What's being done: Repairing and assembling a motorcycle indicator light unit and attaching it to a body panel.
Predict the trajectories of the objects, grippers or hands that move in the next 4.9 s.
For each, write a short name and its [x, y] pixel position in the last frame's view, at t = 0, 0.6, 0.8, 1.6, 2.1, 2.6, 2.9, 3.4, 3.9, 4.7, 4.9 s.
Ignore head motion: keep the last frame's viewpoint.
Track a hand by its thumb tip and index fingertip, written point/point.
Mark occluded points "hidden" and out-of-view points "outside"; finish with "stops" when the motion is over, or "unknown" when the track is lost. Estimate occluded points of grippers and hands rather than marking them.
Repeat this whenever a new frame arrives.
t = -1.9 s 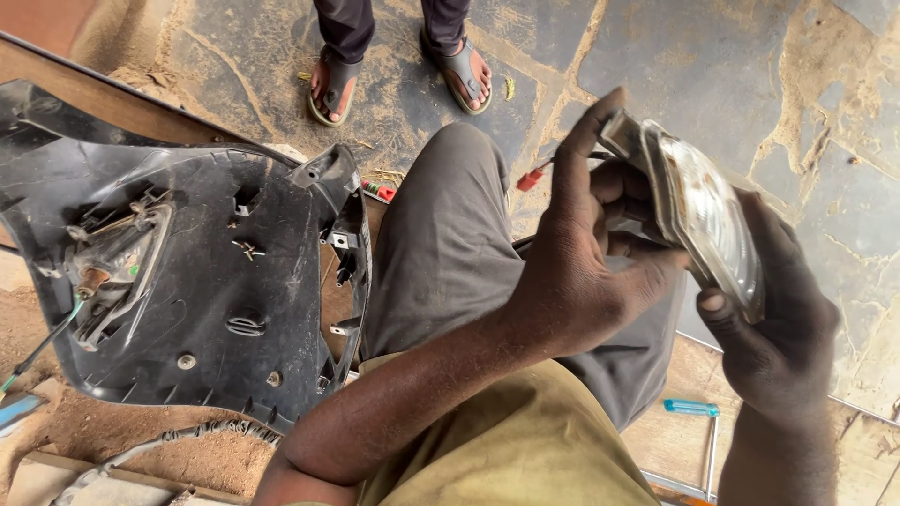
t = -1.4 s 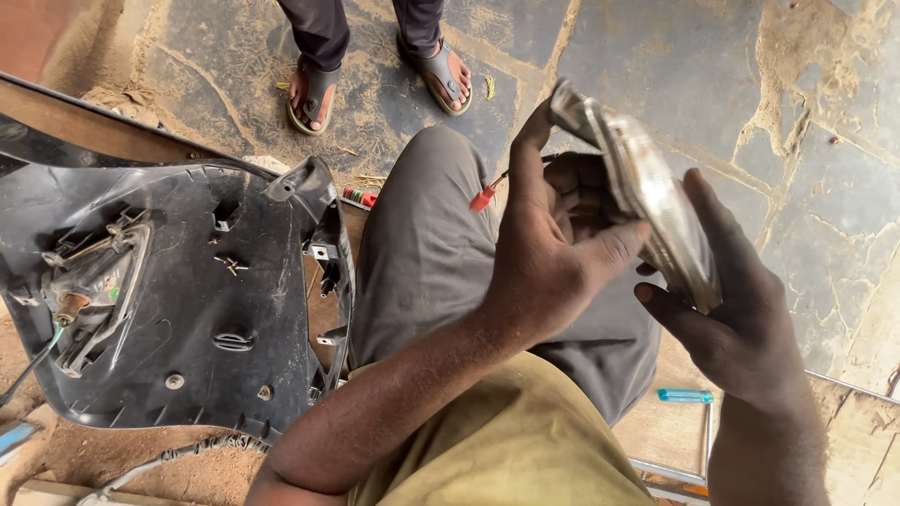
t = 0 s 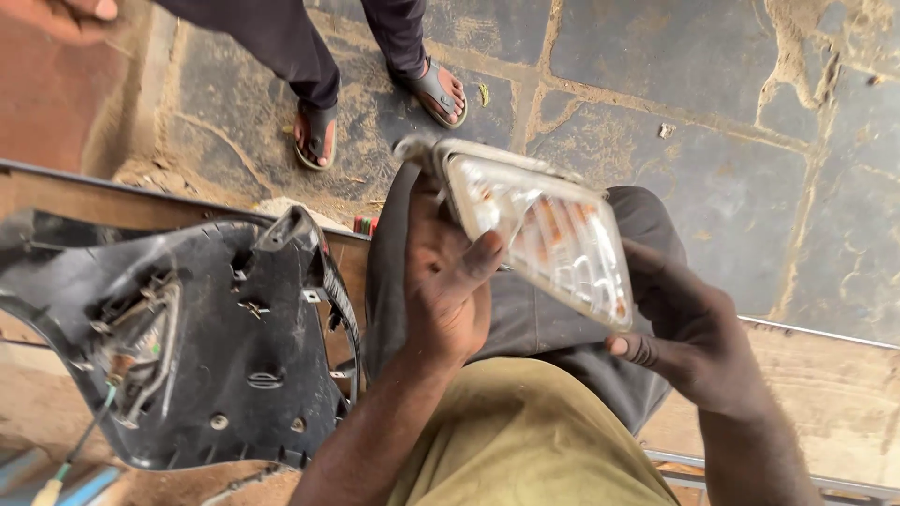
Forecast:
clear indicator light unit: [534, 236] [506, 287] [519, 298] [532, 317] [538, 304] [537, 295] [539, 292] [513, 307] [512, 312] [505, 323] [518, 296]
left hand: [494, 243]/[460, 169] [485, 271]/[471, 212] [503, 288]/[487, 237] [554, 306]/[509, 247] [571, 306]/[529, 258] [570, 298]/[518, 243] [577, 294]/[527, 245] [552, 320]/[504, 276] [505, 324]/[492, 285] [497, 355]/[482, 318] [504, 318]/[484, 278]
right hand: [611, 349]/[611, 243] [565, 388]/[592, 303] [578, 384]/[602, 314] [586, 335]/[587, 288] [588, 327]/[588, 305] [581, 319]/[583, 305] [591, 349]/[569, 283] [555, 349]/[563, 300] [557, 336]/[566, 304] [555, 322]/[562, 317] [571, 269]/[536, 259]

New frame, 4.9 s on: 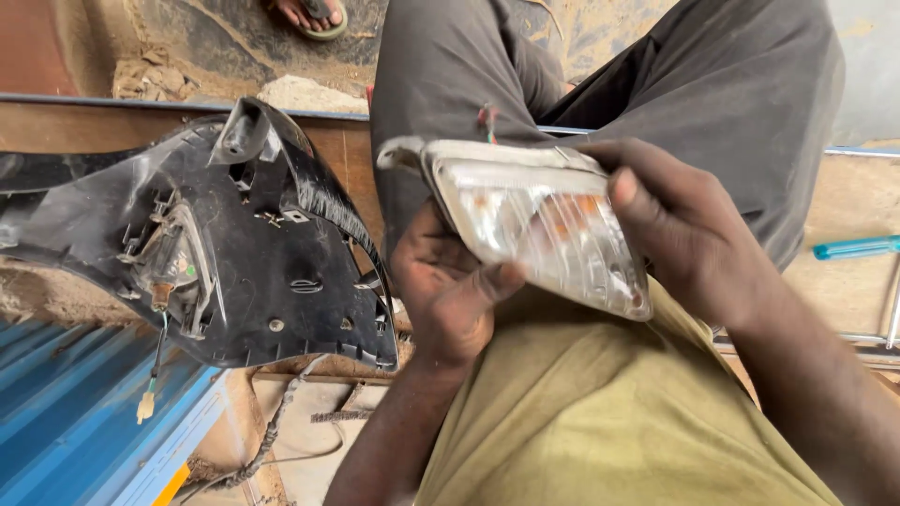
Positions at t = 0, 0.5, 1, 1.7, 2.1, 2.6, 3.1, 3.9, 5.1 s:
clear indicator light unit: [537, 225] [559, 184] [584, 196] [568, 175] [566, 170] [563, 162] [612, 155] [662, 148] [192, 471]
left hand: [515, 269]/[488, 204] [563, 198]/[558, 182] [654, 237]/[591, 233] [566, 115]/[538, 149] [588, 54]/[552, 110] [589, 57]/[549, 112] [562, 53]/[558, 102] [610, 76]/[594, 96] outside/[170, 465]
right hand: [614, 177]/[565, 156] [565, 304]/[548, 130] [583, 251]/[583, 151] [582, 217]/[581, 144] [578, 197]/[595, 128] [584, 187]/[593, 133] [700, 141]/[655, 150] [864, 87]/[730, 147] [218, 294]/[221, 286]

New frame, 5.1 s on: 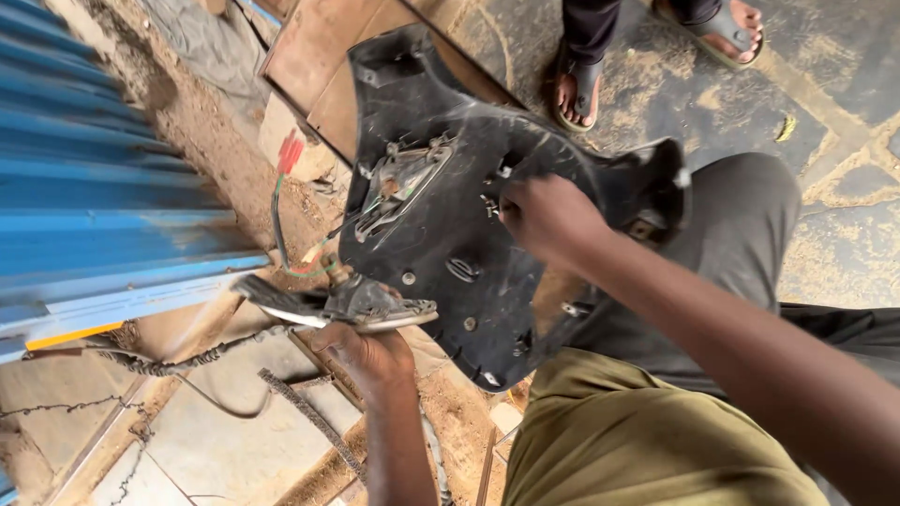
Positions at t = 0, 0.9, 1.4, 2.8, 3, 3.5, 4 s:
clear indicator light unit: [359, 305] [426, 311] [414, 295] [433, 308] [430, 317] [361, 344] [594, 333]
small metal screw: hidden [486, 211] [466, 298] hidden hidden hidden hidden
left hand: [324, 342]/[328, 282] [384, 305]/[410, 295] [383, 305]/[405, 288] [408, 311]/[420, 300] [415, 318]/[416, 304] [347, 347]/[342, 333] [596, 331]/[599, 293]
right hand: [511, 214]/[512, 211] [491, 211]/[485, 202] [490, 319]/[484, 304] [472, 216]/[487, 210] [481, 204]/[492, 199] [486, 227]/[486, 223] [756, 373]/[748, 346]

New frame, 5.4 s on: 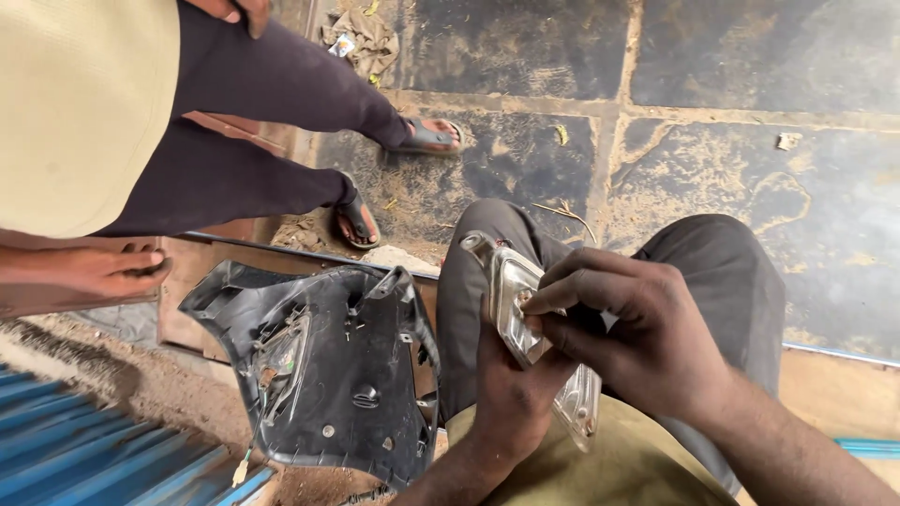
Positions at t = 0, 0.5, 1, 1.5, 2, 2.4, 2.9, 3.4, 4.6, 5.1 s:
clear indicator light unit: [532, 330] [578, 322] [529, 266] [545, 274] [550, 286] [674, 274] [689, 273] [698, 287] [562, 260] [536, 252]
teal screwdriver handle: hidden hidden [890, 453] [890, 453] [898, 444] [705, 373] [699, 370] [699, 370] [897, 456] [667, 404]
metal screwdriver shaft: hidden hidden outside outside outside [737, 353] [726, 384] [717, 409] outside [593, 313]
small metal screw: [523, 299] hidden hidden hidden hidden hidden hidden hidden hidden [538, 243]
left hand: [575, 339]/[543, 295] [596, 335]/[592, 304] [550, 271]/[510, 201] [538, 252]/[543, 225] [546, 259]/[539, 227] [713, 288]/[669, 243] [727, 288]/[690, 243] [734, 309]/[699, 257] [567, 227]/[558, 206] [557, 243]/[505, 196]
right hand: [549, 330]/[537, 304] [584, 300]/[593, 289] outside outside outside [688, 378]/[703, 375] outside/[878, 424] [742, 438]/[742, 434] [825, 400]/[856, 351] [657, 418]/[664, 367]

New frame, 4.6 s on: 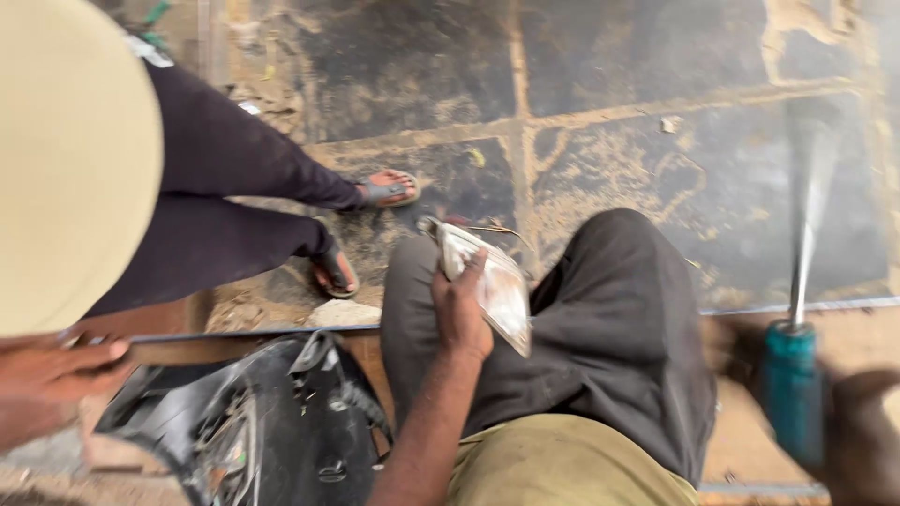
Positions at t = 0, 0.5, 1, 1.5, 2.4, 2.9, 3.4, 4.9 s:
clear indicator light unit: [485, 284] [458, 283] [461, 283] [453, 276] [458, 278] hidden hidden [485, 269]
teal screwdriver handle: [793, 394] [611, 395] [627, 399] [638, 381] [624, 385] [627, 380] [593, 364] [633, 404]
metal screwdriver shaft: [806, 239] [527, 326] [528, 321] [529, 313] [540, 332] [554, 299] [532, 311] [551, 323]
small metal screw: hidden [457, 274] [453, 268] [456, 268] hidden hidden hidden [489, 264]
left hand: [480, 253]/[470, 233] [473, 271]/[418, 237] [485, 293]/[414, 235] [488, 279]/[430, 239] [490, 283]/[462, 254] unknown
right hand: [728, 359]/[743, 307] [604, 412]/[600, 360] [615, 402]/[613, 359] [614, 395]/[620, 351] [614, 392]/[619, 354] [646, 366]/[647, 338] [616, 367]/[609, 355] [618, 397]/[631, 357]

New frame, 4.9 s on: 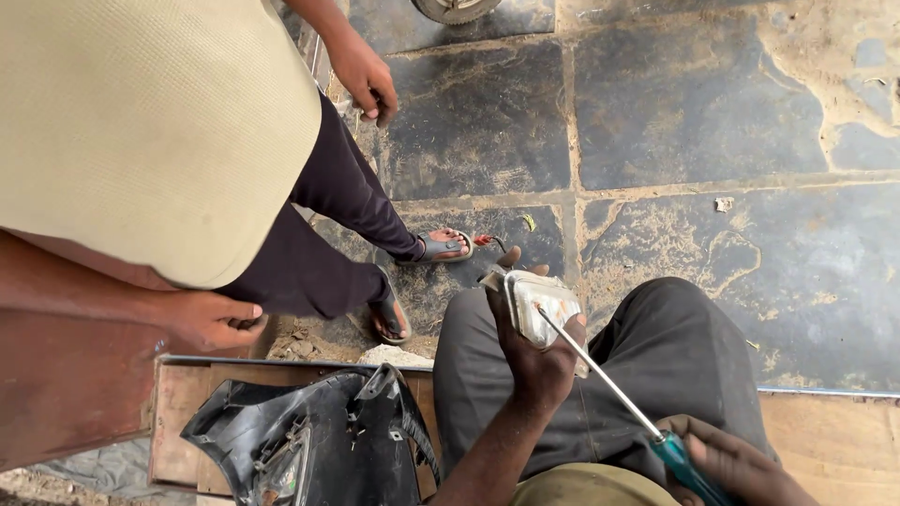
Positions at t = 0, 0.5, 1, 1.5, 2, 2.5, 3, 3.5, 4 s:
clear indicator light unit: [541, 309] [538, 311] [542, 316] [542, 313] [535, 311] [522, 298] [516, 293] [526, 295] [532, 287]
teal screwdriver handle: [685, 467] [685, 452] [699, 453] [696, 456] [693, 480] [685, 462] [674, 441] [686, 440] [688, 465]
metal screwdriver shaft: [599, 372] [592, 367] [601, 367] [598, 369] [590, 372] [579, 358] [576, 351] [587, 353] [592, 353]
small metal screw: [540, 309] [530, 308] [534, 312] [533, 310] [529, 310] [519, 296] [514, 291] [525, 294] [535, 285]
left hand: [582, 320]/[527, 269] [577, 321]/[519, 270] [577, 326]/[520, 273] [578, 327]/[514, 266] [573, 322]/[512, 272] [557, 305]/[495, 256] [555, 305]/[495, 253] [561, 309]/[510, 258] [565, 304]/[537, 254]
right hand: [668, 457]/[682, 416] [683, 466]/[681, 448] [664, 464]/[677, 426] [680, 455]/[695, 428] [679, 462]/[682, 437] [666, 443]/[646, 447] [658, 451]/[661, 414] [664, 446]/[672, 410] [682, 427]/[642, 450]

